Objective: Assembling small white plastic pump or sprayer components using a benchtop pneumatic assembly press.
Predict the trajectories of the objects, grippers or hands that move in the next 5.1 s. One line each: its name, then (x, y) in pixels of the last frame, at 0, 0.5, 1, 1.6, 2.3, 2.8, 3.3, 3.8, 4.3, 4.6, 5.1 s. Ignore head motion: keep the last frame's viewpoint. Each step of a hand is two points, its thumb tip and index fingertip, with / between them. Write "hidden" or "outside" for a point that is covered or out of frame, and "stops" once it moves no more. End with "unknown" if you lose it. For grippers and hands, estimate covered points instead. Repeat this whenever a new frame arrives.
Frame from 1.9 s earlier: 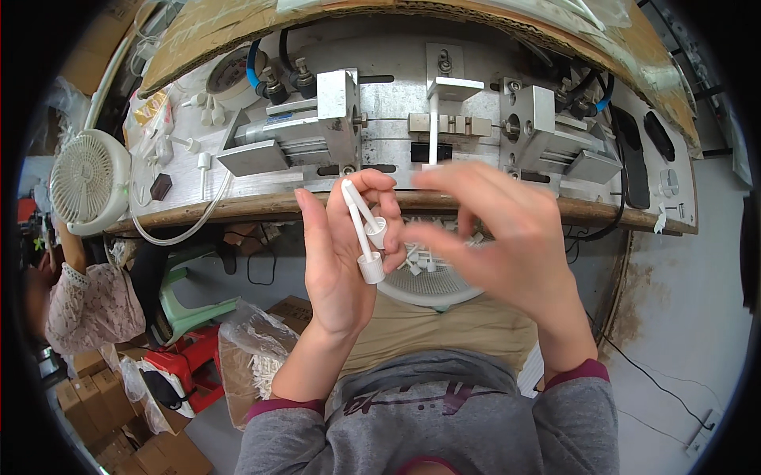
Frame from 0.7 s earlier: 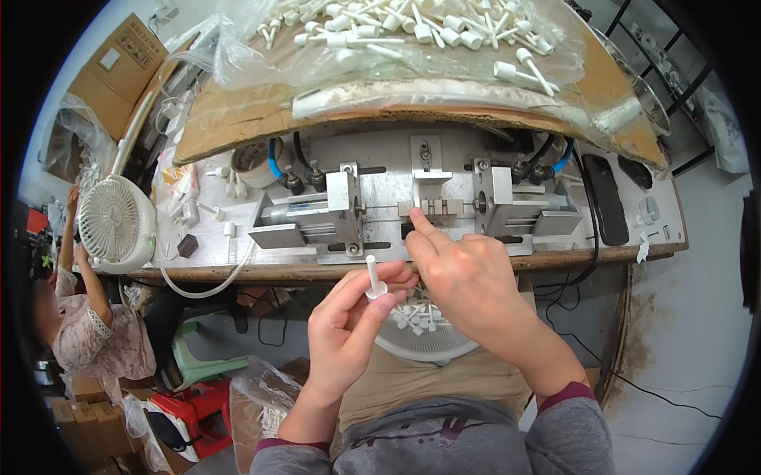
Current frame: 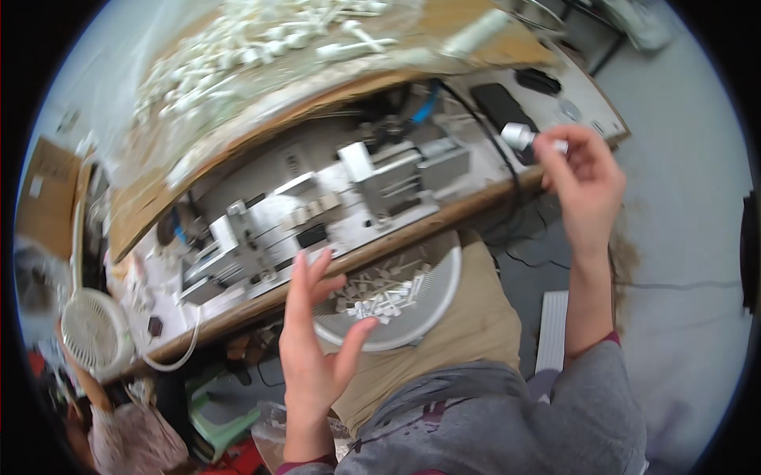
white plastic stem with cap: (529, 139) (572, 138) hidden hidden hidden hidden hidden hidden hidden hidden hidden
white plastic stem with cap: hidden hidden hidden hidden hidden hidden (235, 104) (253, 164) (308, 208) (307, 207) hidden
white plastic stem with cap: hidden hidden hidden hidden hidden hidden hidden (353, 9) (336, 129) (367, 184) (317, 246)
white plastic stem with cap: hidden hidden hidden hidden hidden hidden hidden (374, 20) (360, 182) (388, 218) (344, 265)
left hand: (370, 320)/(295, 251) (372, 331)/(329, 269) (381, 330)/(353, 280) (386, 347)/(360, 303) (203, 124)/(187, 111) (181, 162)/(177, 133) (212, 139)/(210, 124) (257, 198)/(251, 174) (336, 264)/(324, 241) (335, 262)/(324, 239) (343, 287)/(321, 257)
right hand: (538, 145)/(542, 135) (565, 137)/(571, 131) (323, 58)/(321, 36) (224, 97)/(217, 90) (314, 68)/(308, 47) (320, 64)/(335, 42) (334, 55)/(335, 39) (353, 23)/outside (374, 155)/(375, 129) (394, 206)/(401, 175) (372, 274)/(355, 258)

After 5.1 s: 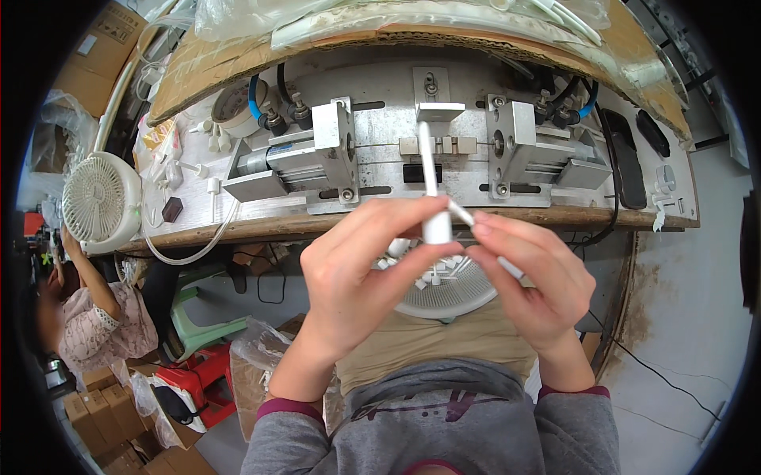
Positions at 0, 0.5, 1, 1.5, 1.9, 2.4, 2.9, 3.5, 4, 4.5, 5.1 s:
white plastic stem with cap: (432, 188) (421, 139) (424, 198) hidden hidden hidden hidden hidden hidden hidden hidden
white plastic stem with cap: (473, 226) (531, 193) (446, 172) (422, 139) (413, 208) hidden hidden hidden hidden hidden hidden
white plastic stem with cap: hidden hidden hidden hidden hidden hidden outside (422, 183) (423, 141) hidden hidden
white plastic stem with cap: hidden hidden hidden hidden hidden hidden hidden (538, 194) (529, 230) (445, 226) (431, 140)
white plastic stem with cap: hidden hidden hidden hidden hidden hidden hidden (601, 144) (600, 187) (589, 185) (591, 255)
white plastic stem with cap: hidden hidden hidden hidden hidden hidden hidden (580, 182) (573, 209) (599, 203) (607, 243)
white plastic stem with cap: hidden hidden hidden hidden hidden hidden hidden hidden hidden (528, 161) (558, 158)
left hand: (440, 246)/(436, 204) (427, 213)/(431, 183) (427, 257)/(428, 221) (406, 295)/(391, 275) (406, 303)/(408, 293) (413, 303)/(415, 295) (390, 276)/(392, 257) (428, 234)/(430, 198) (429, 218)/(430, 181) (445, 289)/(442, 248) (426, 212)/(433, 185)
right hand: (482, 245)/(483, 222) (502, 238)/(522, 185) (457, 222)/(457, 195) (437, 214)/(440, 195) outside outside outside (565, 152)/(549, 155) (592, 175)/(571, 200) (589, 161)/(568, 154) (547, 204)/(545, 183)

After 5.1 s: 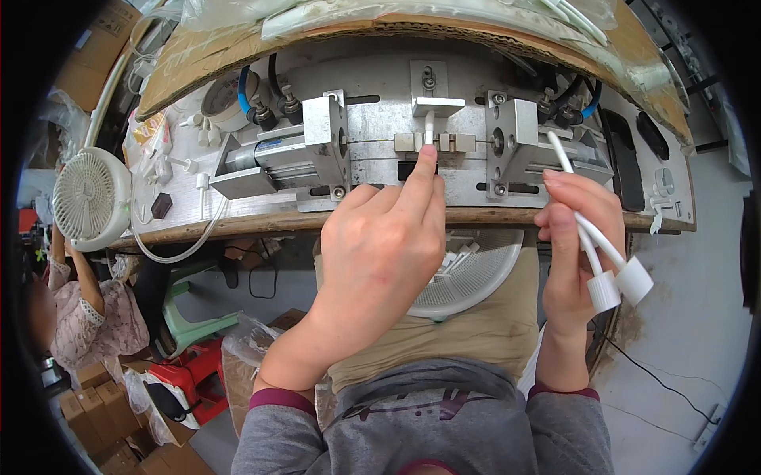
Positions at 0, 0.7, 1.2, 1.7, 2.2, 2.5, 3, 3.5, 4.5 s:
white plastic stem with cap: (593, 261) (543, 266) (422, 191) (420, 135) hidden hidden hidden hidden hidden
white plastic stem with cap: (610, 251) (554, 258) (561, 258) (547, 254) (442, 201) (419, 140) (420, 160) hidden hidden
white plastic stem with cap: (562, 160) (592, 170) (576, 156) (563, 192) (558, 187) (568, 187) (525, 184) (420, 158) hidden
white plastic stem with cap: hidden hidden hidden hidden hidden hidden hidden outside (421, 147)
left hand: (422, 211)/(430, 183) (451, 246)/(450, 191) (439, 259)/(437, 208) (420, 213)/(420, 185) (435, 265)/(447, 222) (415, 218)/(431, 182) (428, 178)/(440, 125) (287, 4)/outside (422, 225)/(427, 198)
right hand: (550, 207)/(548, 186) (537, 219)/(550, 177) (530, 200)/(543, 157) (530, 207)/(553, 193) (501, 206)/(534, 155) (544, 228)/(566, 151) (495, 236)/(511, 207) (439, 216)/(435, 199) outside

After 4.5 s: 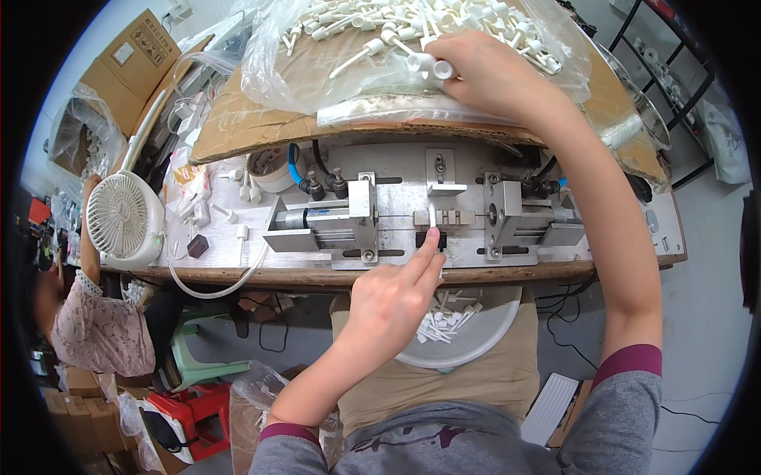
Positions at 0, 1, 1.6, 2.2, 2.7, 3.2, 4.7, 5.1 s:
white plastic stem with cap: (419, 62) (435, 242) (431, 217) (431, 234) hidden hidden hidden hidden
white plastic stem with cap: (444, 70) (527, 261) (524, 265) (476, 276) (431, 208) (430, 245) hidden hidden
white plastic stem with cap: hidden (512, 222) (531, 258) (487, 273) (528, 241) (454, 246) hidden hidden
left hand: (432, 282)/(436, 260) (425, 282)/(438, 256) (425, 281)/(430, 256) (468, 320)/(472, 272) (432, 274)/(437, 246) (398, 60)/(381, 44) (420, 274)/(425, 248) (426, 273)/(431, 248)
right hand: (446, 70)/(431, 56) (500, 250)/(511, 225) (513, 259)/(521, 243) (482, 288)/(481, 252) (501, 275)/(527, 218) (460, 287)/(462, 266) (552, 59)/(548, 54) (519, 67)/(520, 57)

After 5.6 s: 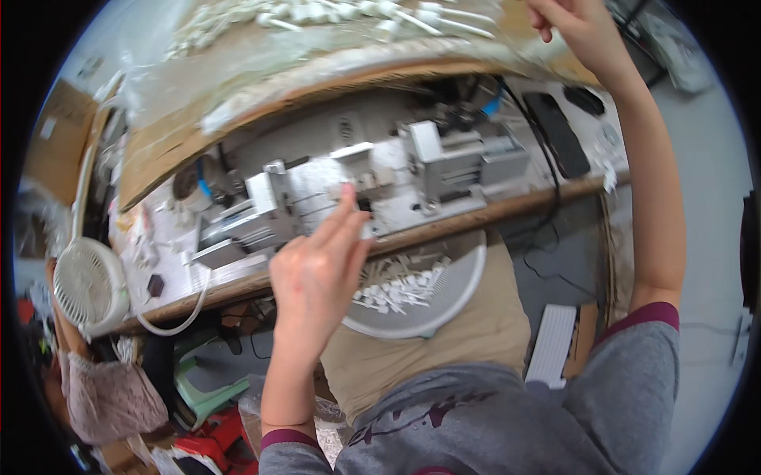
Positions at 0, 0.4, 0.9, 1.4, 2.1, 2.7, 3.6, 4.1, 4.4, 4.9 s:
white plastic stem with cap: (358, 214) (385, 282) hidden hidden hidden hidden hidden hidden hidden hidden
white plastic stem with cap: (558, 80) (623, 161) (524, 221) (431, 307) (426, 322) (354, 186) hidden hidden hidden hidden
left hand: (363, 242)/(357, 219) (392, 320)/(386, 289) (451, 317)/(442, 253) (430, 347)/(428, 315) (416, 359)/(418, 335) (370, 241)/(365, 215) (540, 394)/(518, 367) (560, 354)/(540, 335) (532, 389)/(525, 369) (495, 399)/(486, 389)
right hand: outside (626, 148)/(629, 144) (552, 206)/(544, 202) (453, 242)/(441, 248) (436, 276)/(437, 285) (415, 290)/(404, 263) (400, 450)/(384, 443) (400, 442)/(397, 432) (395, 453)/(387, 443) (377, 460)/(375, 452)

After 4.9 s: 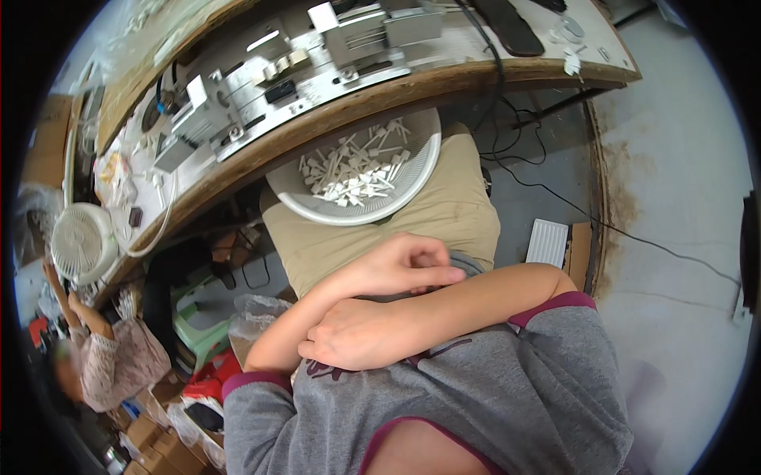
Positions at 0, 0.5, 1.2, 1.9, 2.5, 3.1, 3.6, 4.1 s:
white plastic stem with cap: hidden hidden hidden outside (262, 82) (265, 73) (255, 94) hidden
white plastic stem with cap: hidden hidden hidden outside (311, 72) (345, 71) (300, 96) (274, 74)
white plastic stem with cap: hidden hidden hidden hidden (279, 54) (336, 58) (299, 70) (328, 39)
left hand: (452, 284)/(444, 275) (368, 234)/(356, 228) (386, 213)/(385, 191) (329, 186)/(326, 154) (288, 117)/(271, 86) (293, 124)/(286, 103) (306, 135)/(285, 100) (297, 123)/(289, 97)
right hand: (328, 355)/(328, 347) (325, 313)/(310, 296) outside outside (322, 78)/(281, 61) (336, 77)/(332, 60) (324, 105)/(298, 85) (326, 77)/(313, 33)

